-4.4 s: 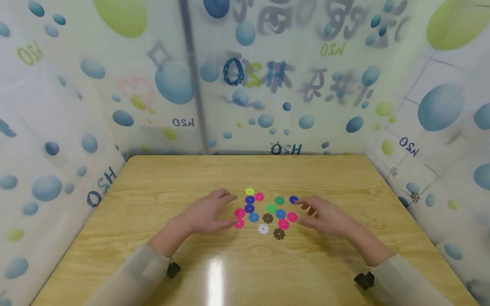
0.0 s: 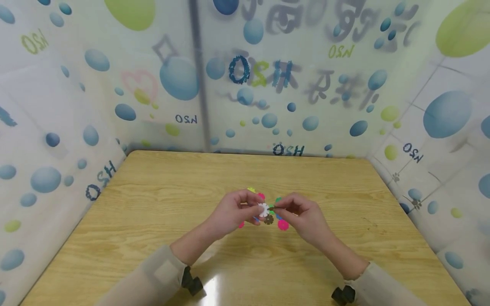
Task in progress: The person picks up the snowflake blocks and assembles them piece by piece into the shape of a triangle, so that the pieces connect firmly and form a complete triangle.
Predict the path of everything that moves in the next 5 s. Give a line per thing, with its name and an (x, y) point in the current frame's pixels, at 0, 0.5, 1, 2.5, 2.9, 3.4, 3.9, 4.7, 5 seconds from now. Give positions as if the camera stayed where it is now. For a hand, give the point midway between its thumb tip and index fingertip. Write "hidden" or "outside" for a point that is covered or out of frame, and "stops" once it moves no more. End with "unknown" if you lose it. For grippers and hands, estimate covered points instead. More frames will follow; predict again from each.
white snowflake block: (263, 209) (263, 209) (261, 209) (254, 209) (253, 208) (255, 208) (256, 209) stops
brown snowflake block: (273, 208) (272, 209) (269, 208) (264, 209) (263, 208) (265, 209) stops
pink snowflake block: (292, 219) (292, 219) (292, 219) (292, 219) (292, 219) (288, 214) (279, 209) (275, 210) (275, 211)
right hand: (272, 210) (272, 212) (268, 212) (288, 219) (288, 219) (285, 212) (276, 207) (272, 209) (272, 210)

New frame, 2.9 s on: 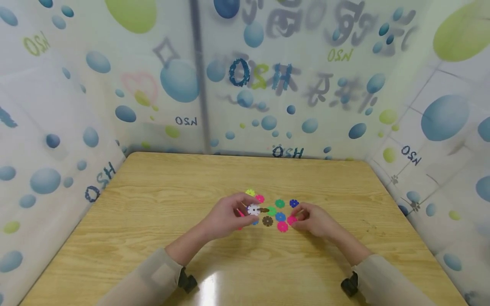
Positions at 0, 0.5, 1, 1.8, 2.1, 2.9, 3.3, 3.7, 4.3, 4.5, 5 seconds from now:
brown snowflake block: (263, 210) (264, 211) (266, 210) (265, 214) (266, 213) (263, 212) (260, 215) (258, 215) stops
pink snowflake block: (292, 220) (288, 216) (279, 210) (275, 212) (275, 212) (272, 213) (269, 216) (265, 214) (263, 216) stops
left hand: (255, 212) (256, 211) (257, 211) (256, 211) (257, 211) (259, 212) (266, 215) (263, 216) stops
right hand: (287, 221) (285, 214) (276, 209) (272, 211) (272, 211) (272, 210) (269, 215) (275, 216) (276, 228) stops

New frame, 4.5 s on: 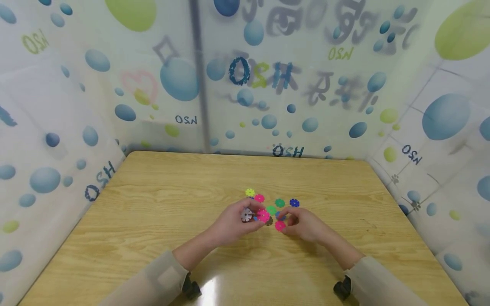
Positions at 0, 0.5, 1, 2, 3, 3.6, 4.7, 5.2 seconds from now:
pink snowflake block: (280, 226) (282, 226) (283, 220) (275, 206) (274, 210) (269, 209) stops
right hand: (276, 226) (277, 227) (281, 218) (273, 210) (271, 213) (278, 216) (276, 218) (280, 215)

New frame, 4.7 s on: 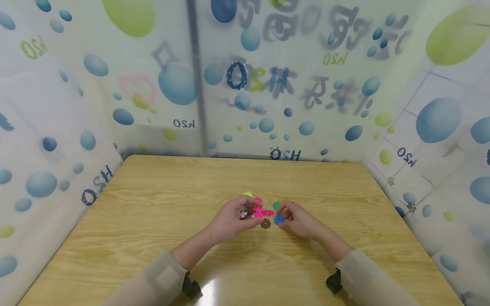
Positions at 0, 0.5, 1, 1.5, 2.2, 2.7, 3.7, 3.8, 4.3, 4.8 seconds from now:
white snowflake block: (243, 213) (243, 213) (241, 213) (242, 213) (242, 215) (243, 216) (242, 215) (242, 215) (242, 210) (244, 198)
light blue snowflake block: (279, 219) (281, 219) (277, 214) (275, 217) (275, 218) (276, 219) (274, 220) (274, 220) (275, 220) (270, 223)
left hand: (259, 213) (257, 214) (256, 214) (256, 216) (256, 217) (256, 217) (256, 218) (256, 217) (252, 214) (243, 198)

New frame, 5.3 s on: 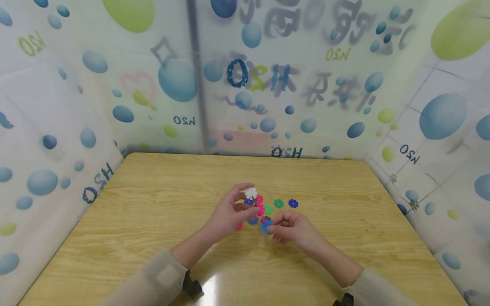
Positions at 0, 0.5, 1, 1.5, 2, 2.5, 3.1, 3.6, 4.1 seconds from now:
white snowflake block: (251, 193) (254, 196) (254, 197) (256, 200) (258, 201) (258, 200) (261, 202) stops
brown snowflake block: (255, 202) (256, 206) (255, 207) (257, 210) (258, 210) (259, 210) (262, 212) stops
pink snowflake block: (260, 211) (260, 215) (257, 216) (258, 219) (259, 219) (260, 219) (262, 222) stops
pink snowflake block: (263, 218) (261, 224) (258, 226) (258, 229) (259, 229) (258, 229) (260, 232) (260, 234) (261, 236)
light blue snowflake block: (266, 227) (262, 233) (258, 234) (257, 236) (259, 236) (257, 237) (258, 241) (259, 242) (261, 245)
dark blue snowflake block: (293, 203) (293, 203) (293, 203) (293, 203) (294, 202) (292, 200) (276, 200) (273, 202) (271, 205)
left hand: (253, 197) (255, 199) (253, 201) (256, 206) (257, 206) (258, 204) (259, 207) stops
right hand: (265, 228) (262, 236) (282, 213) (290, 202) (290, 203) (288, 199) (273, 201) (270, 203) (270, 207)

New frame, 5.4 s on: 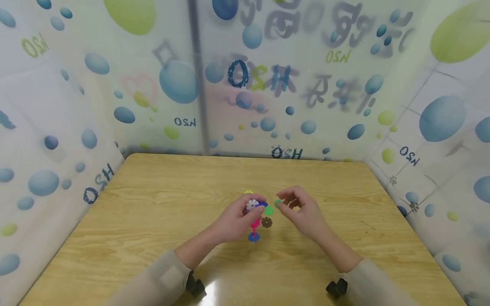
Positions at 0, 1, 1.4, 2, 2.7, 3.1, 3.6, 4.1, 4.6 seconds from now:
pink snowflake block: (254, 231) (248, 233) (249, 233) (249, 234) (251, 234) (250, 234) (249, 233) (244, 228) (243, 228)
light blue snowflake block: (253, 238) (248, 237) (247, 237) (248, 237) (250, 238) (249, 239) (248, 236) (243, 232) (243, 232)
dark blue snowflake block: (262, 205) (261, 208) (260, 208) (260, 209) (261, 209) (259, 210) (257, 209) (252, 205) (251, 206)
dark green snowflake block: (279, 204) (279, 204) (282, 206) (280, 206) (272, 207) (268, 209) (266, 206) (262, 204) (261, 204)
right hand: (273, 200) (275, 205) (279, 207) (278, 206) (271, 209) (269, 213) (265, 209) (265, 213) (263, 221)

